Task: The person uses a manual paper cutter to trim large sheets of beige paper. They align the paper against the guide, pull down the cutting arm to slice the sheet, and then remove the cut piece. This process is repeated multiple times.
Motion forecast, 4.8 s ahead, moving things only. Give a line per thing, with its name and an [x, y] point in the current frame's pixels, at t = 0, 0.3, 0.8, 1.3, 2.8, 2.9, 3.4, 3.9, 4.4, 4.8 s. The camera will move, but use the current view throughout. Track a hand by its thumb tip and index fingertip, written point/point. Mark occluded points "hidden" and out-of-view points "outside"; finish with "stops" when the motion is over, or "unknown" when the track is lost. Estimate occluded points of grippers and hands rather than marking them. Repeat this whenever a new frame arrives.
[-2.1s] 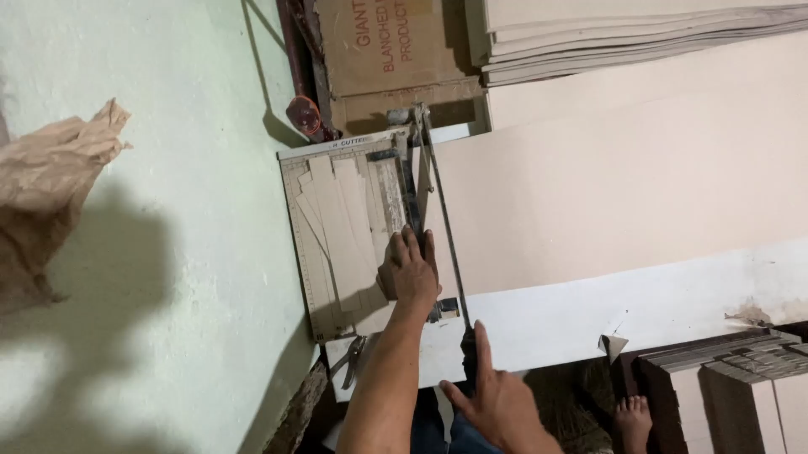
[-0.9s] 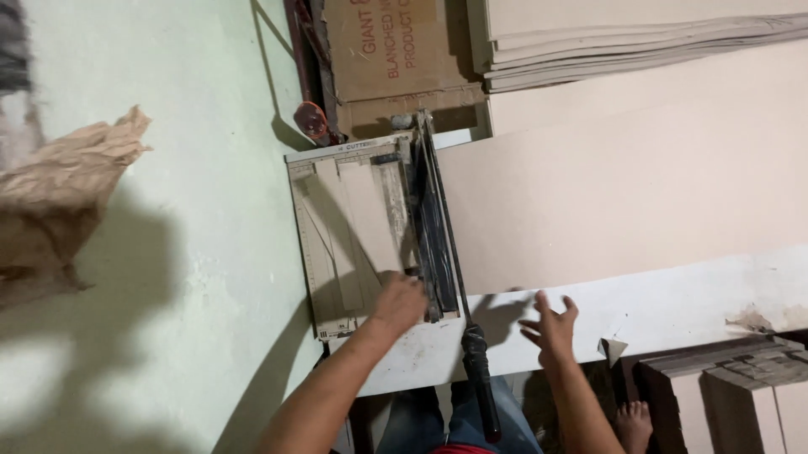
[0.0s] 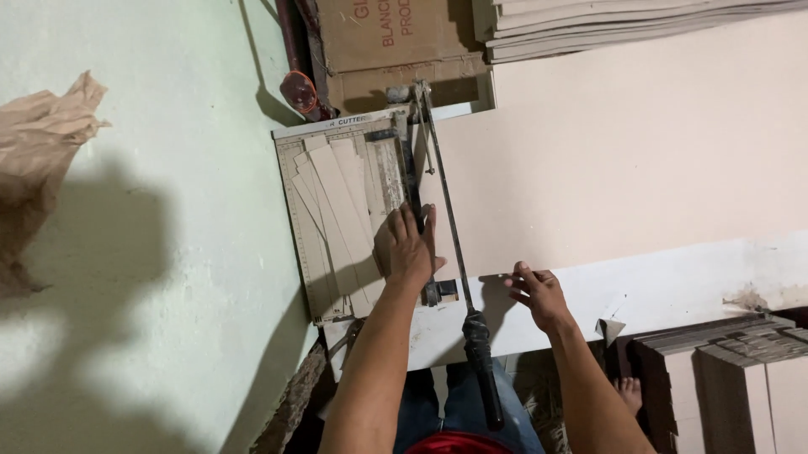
narrow beige paper strip: hidden hidden hidden hidden [405, 217] [355, 212] [354, 203] stops
left hand: [445, 258]/[429, 207] [437, 258]/[428, 210] [438, 267]/[428, 213] [437, 272]/[428, 210] [417, 290]/[415, 292] [393, 290]/[390, 289] [414, 254]/[414, 217] [437, 247]/[425, 201] [436, 261]/[427, 206] [437, 265]/[427, 204]
right hand: [518, 261]/[512, 272] [519, 267]/[512, 277] [515, 261]/[510, 274] [443, 358]/[477, 300] [543, 261]/[560, 271] [546, 253]/[558, 268] [511, 262]/[504, 276] [511, 264]/[502, 281] [499, 268]/[497, 287] [444, 356]/[474, 303]

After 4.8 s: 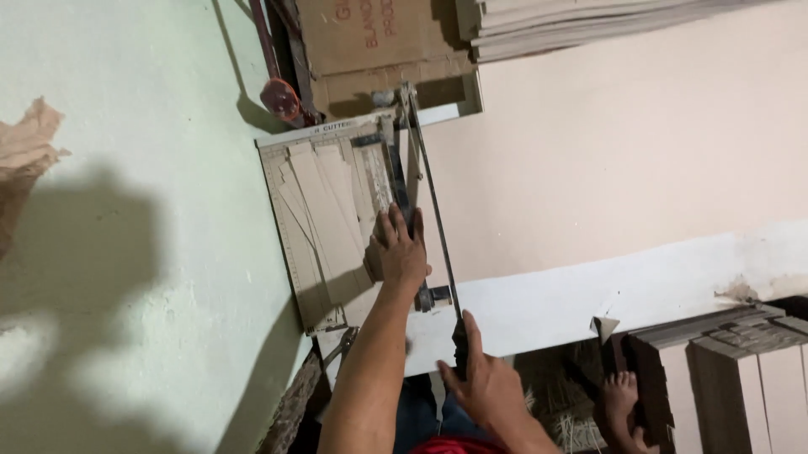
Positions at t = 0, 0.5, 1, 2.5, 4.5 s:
large beige paper sheet: [616, 177] [631, 174] [631, 174] [616, 181] [639, 169]
narrow beige paper strip: hidden [427, 203] [368, 222] hidden hidden
left hand: [429, 269]/[416, 207] [430, 268]/[421, 203] [412, 291]/[409, 292] [430, 268]/[418, 212] [420, 294]/[415, 302]
right hand: [439, 363]/[468, 308] [450, 361]/[480, 307] [528, 273]/[546, 277] [498, 262]/[491, 277] [521, 279]/[541, 282]

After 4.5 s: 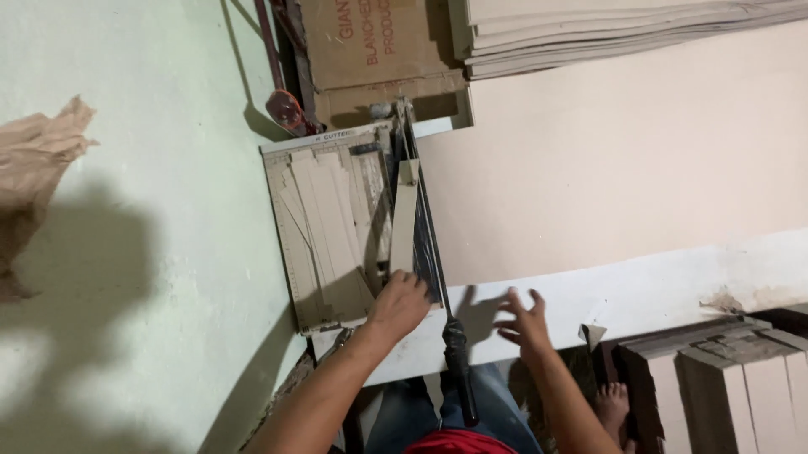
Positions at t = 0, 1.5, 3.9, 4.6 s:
large beige paper sheet: [621, 184] [601, 195] [617, 190] [600, 197]
narrow beige paper strip: [404, 227] [341, 225] hidden hidden
narrow beige paper strip: hidden hidden [404, 230] [336, 226]
left hand: [414, 301]/[409, 309] [343, 270]/[330, 241] [412, 302]/[422, 300] [408, 268]/[401, 239]
right hand: [510, 288]/[531, 292] [496, 273]/[489, 285] [501, 304]/[508, 298] [500, 277]/[493, 288]

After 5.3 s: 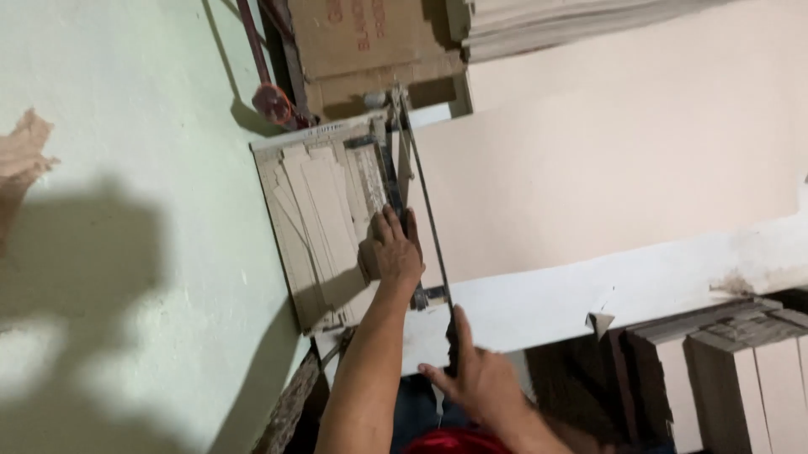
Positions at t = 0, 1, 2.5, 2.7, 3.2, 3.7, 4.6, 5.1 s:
large beige paper sheet: [601, 174] [600, 177] [605, 180] [607, 183] [593, 188] [590, 190] [599, 188] [599, 188]
narrow beige paper strip: hidden [420, 209] [324, 220] stops
left hand: [417, 261]/[407, 207] [399, 235]/[417, 222] [363, 291]/[361, 275] [375, 286]/[373, 267] [403, 267]/[400, 237] [419, 269]/[407, 218] [417, 269]/[407, 214] [414, 275]/[420, 228]
right hand: [429, 361]/[464, 301] [454, 349]/[465, 306] [529, 257]/[541, 267] [528, 263]/[531, 279] [495, 275]/[488, 283] [476, 283]/[478, 299] [443, 345]/[451, 309] [436, 363]/[461, 307]

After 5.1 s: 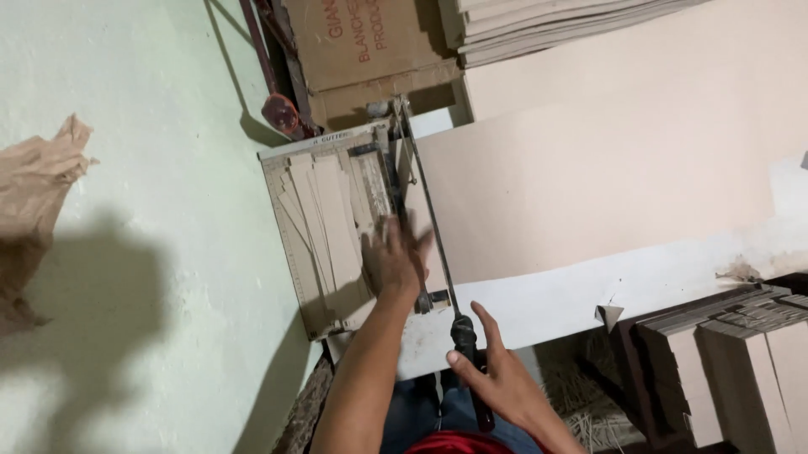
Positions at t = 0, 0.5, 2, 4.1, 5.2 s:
large beige paper sheet: [596, 180] [596, 180] [578, 184] [594, 173] [593, 217]
narrow beige paper strip: [422, 212] [358, 232] [316, 242] [316, 242] hidden
narrow beige paper strip: hidden hidden hidden [410, 230] [340, 225]
left hand: [424, 277]/[428, 230] [399, 307]/[393, 313] [433, 268]/[419, 222] [422, 301]/[424, 309] [404, 284]/[402, 273]
right hand: [452, 355]/[473, 302] [519, 298]/[526, 294] [511, 269]/[506, 278] [478, 334]/[476, 303] [557, 297]/[563, 308]

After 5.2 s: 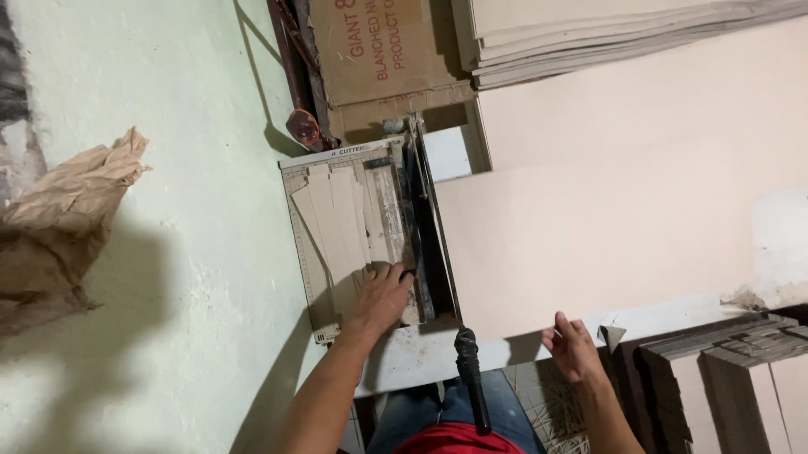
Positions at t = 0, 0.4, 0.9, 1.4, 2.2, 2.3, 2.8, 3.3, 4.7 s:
large beige paper sheet: [593, 237] [573, 221] [571, 206] [568, 202] [584, 204] [584, 204] [560, 225] [557, 205] [565, 205]
narrow beige paper strip: hidden hidden hidden hidden [417, 236] [382, 234] [346, 235] stops
left hand: [408, 292]/[407, 282] [420, 281]/[418, 257] [436, 282]/[422, 231] [425, 284]/[423, 231] [432, 310]/[426, 311] [413, 311]/[412, 314] [380, 294]/[386, 285] [436, 280]/[423, 231] [426, 312]/[434, 311]
right hand: [557, 313]/[562, 324] [528, 299]/[529, 305] [523, 282]/[521, 290] [442, 370]/[467, 320] [502, 320]/[499, 312] [520, 297]/[535, 297] [525, 292]/[521, 306] [504, 284]/[499, 303] [495, 326]/[493, 310]

